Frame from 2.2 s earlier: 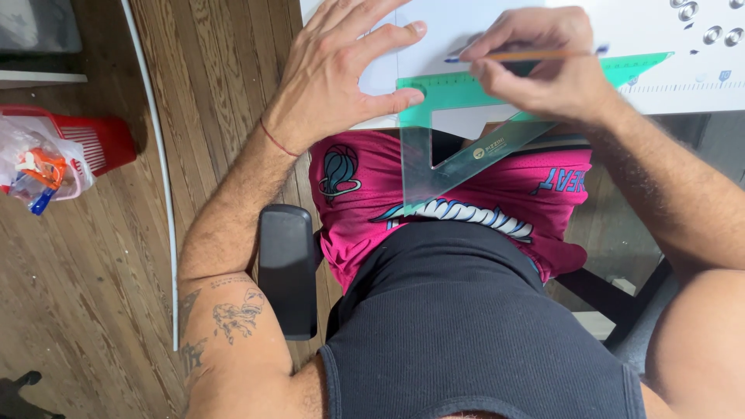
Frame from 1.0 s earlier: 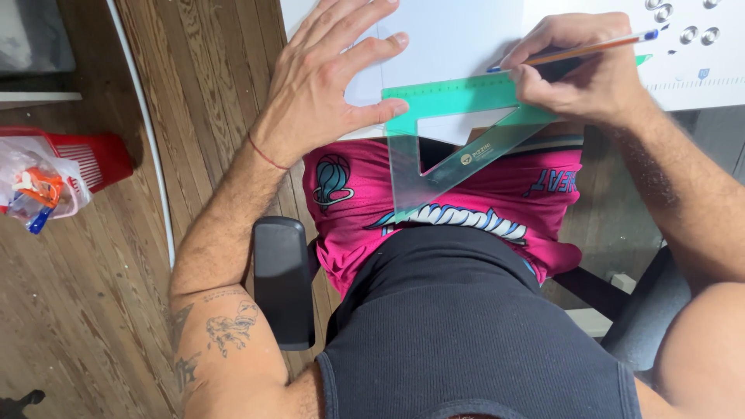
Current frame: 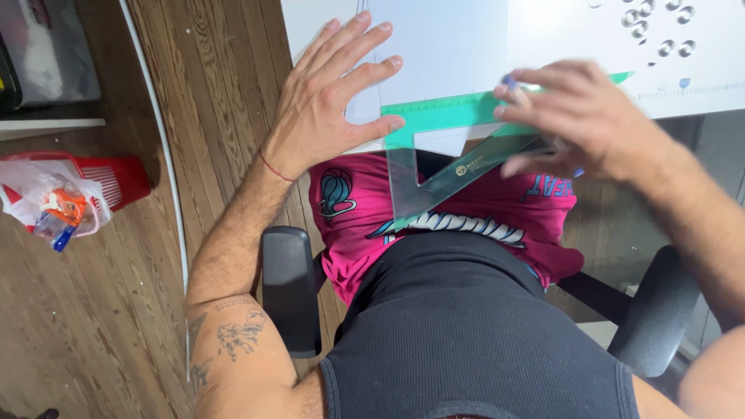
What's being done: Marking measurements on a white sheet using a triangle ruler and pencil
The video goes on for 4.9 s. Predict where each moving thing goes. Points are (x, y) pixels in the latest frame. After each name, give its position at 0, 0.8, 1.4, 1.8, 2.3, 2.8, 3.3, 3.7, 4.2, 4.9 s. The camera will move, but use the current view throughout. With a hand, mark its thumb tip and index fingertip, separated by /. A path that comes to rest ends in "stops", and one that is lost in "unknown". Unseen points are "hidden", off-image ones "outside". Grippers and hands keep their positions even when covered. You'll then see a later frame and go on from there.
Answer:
green triangle ruler: (466, 149) outside outside (566, 141) (570, 161) (517, 152) (524, 135) (517, 144) (517, 145) (512, 152)
orange pen with blue ends: (541, 126) outside outside (671, 197) (646, 201) (581, 162) (588, 150) (582, 158) (586, 165) (524, 80)
white sheet: (440, 61) (456, 85) outside hidden hidden hidden hidden hidden hidden hidden
stack of white sheets: hidden (430, 102) (430, 102) (430, 102) (421, 82) (416, 86) (421, 46) (428, 42) (423, 44) (416, 41)
left hand: (406, 117)/(401, 64) (458, 84)/(446, 45) outside unknown
right hand: (513, 151)/(499, 115) outside outside (647, 165)/(648, 156) (617, 195)/(606, 167) (564, 156)/(547, 157) (571, 147)/(554, 136) (562, 151)/(548, 145) (545, 174)/(551, 143) (481, 85)/(476, 86)

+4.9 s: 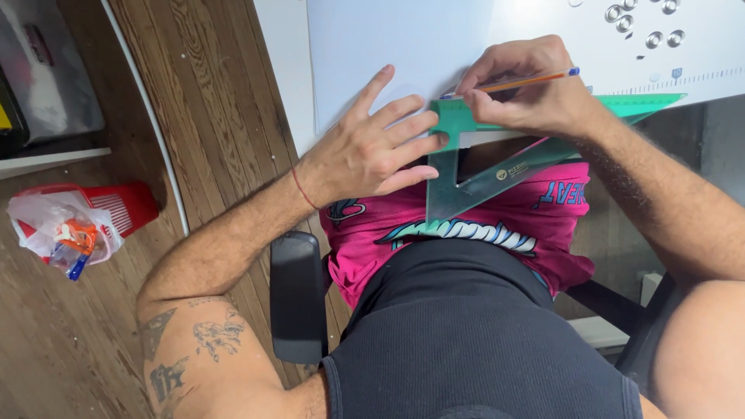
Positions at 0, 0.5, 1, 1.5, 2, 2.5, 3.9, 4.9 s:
green triangle ruler: (506, 157) (504, 156) (500, 150) (595, 162) (469, 155) (470, 142) (469, 134) (481, 125)
orange pen with blue ends: (512, 84) (505, 86) (530, 139) (664, 135) (507, 137) (509, 120) (510, 123) (549, 123)
stack of white sheets: (398, 61) (397, 61) (394, 63) (421, 108) (402, 98) (396, 103) (395, 94) (399, 92)
left hand: (442, 170)/(441, 137) (441, 170)/(440, 138) (436, 166)/(444, 136) (386, 119)/(362, 35) (375, 99)/(367, 68) (399, 162)/(367, 71) stops
right hand: (470, 93)/(465, 94) (466, 95)/(459, 95) (525, 170)/(507, 135) (636, 170)/(616, 144) (503, 147)/(478, 145) (496, 141)/(475, 129) (490, 137)/(477, 128) (511, 191)/(510, 117)

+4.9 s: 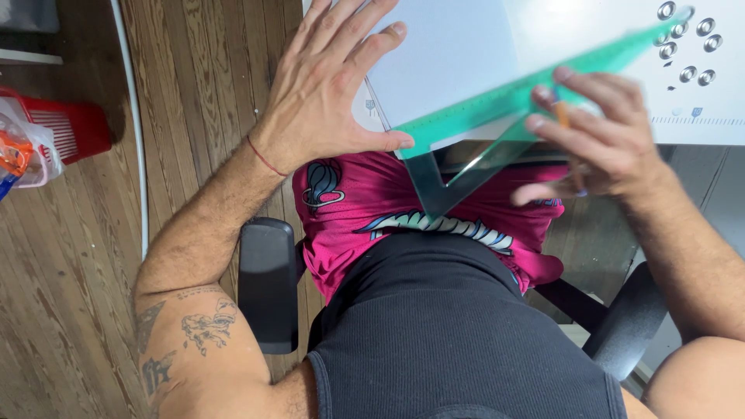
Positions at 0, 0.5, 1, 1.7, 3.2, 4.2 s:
green triangle ruler: (503, 120) (470, 153) (551, 136) (514, 155) (511, 137) (512, 137)
orange pen with blue ends: (568, 134) (513, 129) (618, 123) (560, 139) (572, 143) (556, 80)
stack of white sheets: (442, 61) (435, 55) (465, 54) (511, 53) (507, 48) (502, 52)
left hand: (413, 143)/(403, 33) (406, 127)/(401, 35) unknown
right hand: (512, 195)/(532, 119) (513, 132)/(487, 129) (599, 126)/(578, 106) (552, 145)/(531, 138) (541, 178)/(539, 122) (505, 86)/(502, 85)

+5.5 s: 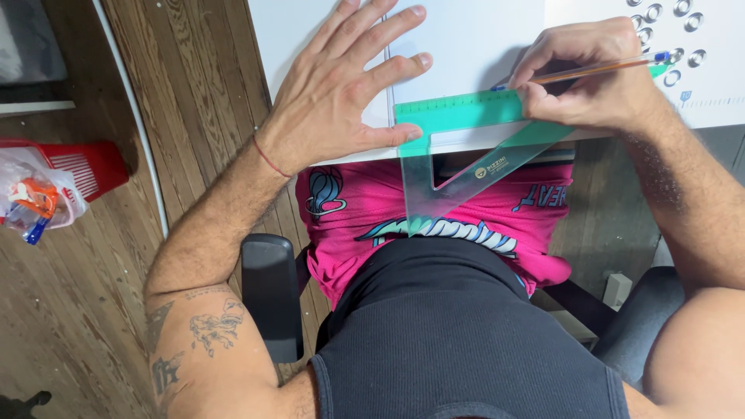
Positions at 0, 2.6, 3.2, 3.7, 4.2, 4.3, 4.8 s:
green triangle ruler: (489, 142) (501, 214) (512, 175) (493, 181) (491, 180) stops
orange pen with blue ends: (580, 72) (562, 222) (548, 202) (517, 209) (512, 206) (512, 205) (564, 95)
stack of white sheets: (466, 61) (462, 61) (450, 70) (437, 70) (436, 70) (436, 69) (436, 63)
left hand: (420, 131)/(426, 63) (440, 47)/outside (438, 130)/(423, 58) (453, 149)/(450, 125) (449, 148)/(447, 124) stops
right hand: (517, 80)/(513, 84) (537, 213)/(530, 214) (542, 194)/(523, 193) (524, 213)/(499, 205) (520, 211)/(496, 206) (522, 213)/(496, 207) (513, 96)/(501, 80)

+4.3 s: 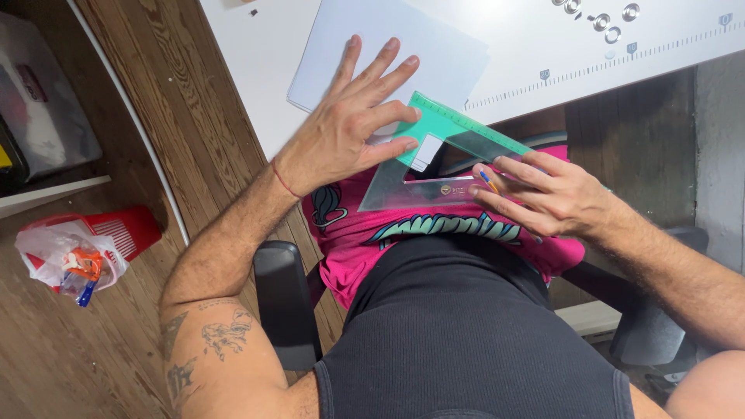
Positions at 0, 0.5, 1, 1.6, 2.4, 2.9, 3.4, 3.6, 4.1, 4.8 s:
green triangle ruler: (463, 163) (461, 166) (456, 166) (455, 164) (459, 186) (429, 156) (423, 152) stops
orange pen with blue ends: (491, 184) (511, 73) (484, 87) (497, 169) (500, 163) (474, 138) stops
left hand: (419, 142)/(412, 122) (417, 142)/(410, 124) (416, 142)/(409, 123) (416, 142)/(409, 124) (367, 93)/(368, 30) (371, 146)/(352, 80) (367, 137)/(350, 79) stops
right hand: (502, 190)/(476, 189) (466, 84)/(453, 73) (441, 93)/(438, 90) (486, 211)/(472, 162) (478, 164)/(469, 165) (459, 141)/(440, 139) stops

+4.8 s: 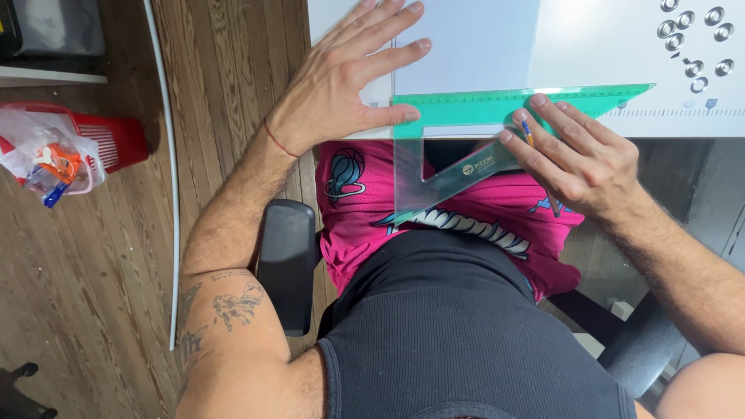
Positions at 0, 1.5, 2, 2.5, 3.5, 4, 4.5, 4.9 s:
green triangle ruler: (477, 142) (474, 145) (476, 144) (478, 144) (576, 205) outside (622, 174) (617, 182)
orange pen with blue ends: (532, 142) (506, 75) (584, 40) (567, 77) (689, 246) outside (702, 241) (706, 250)
left hand: (422, 114)/(430, 44) (418, 116)/(426, 49) (421, 113)/(428, 50) (422, 114)/(430, 48) (427, 164)/(445, 70) unknown
right hand: (519, 142)/(499, 132) (460, 85)/(454, 86) (515, 49)/(510, 50) (521, 85)/(510, 86) (677, 305)/(654, 191) outside (678, 199)/(678, 201) (682, 218)/(678, 215)

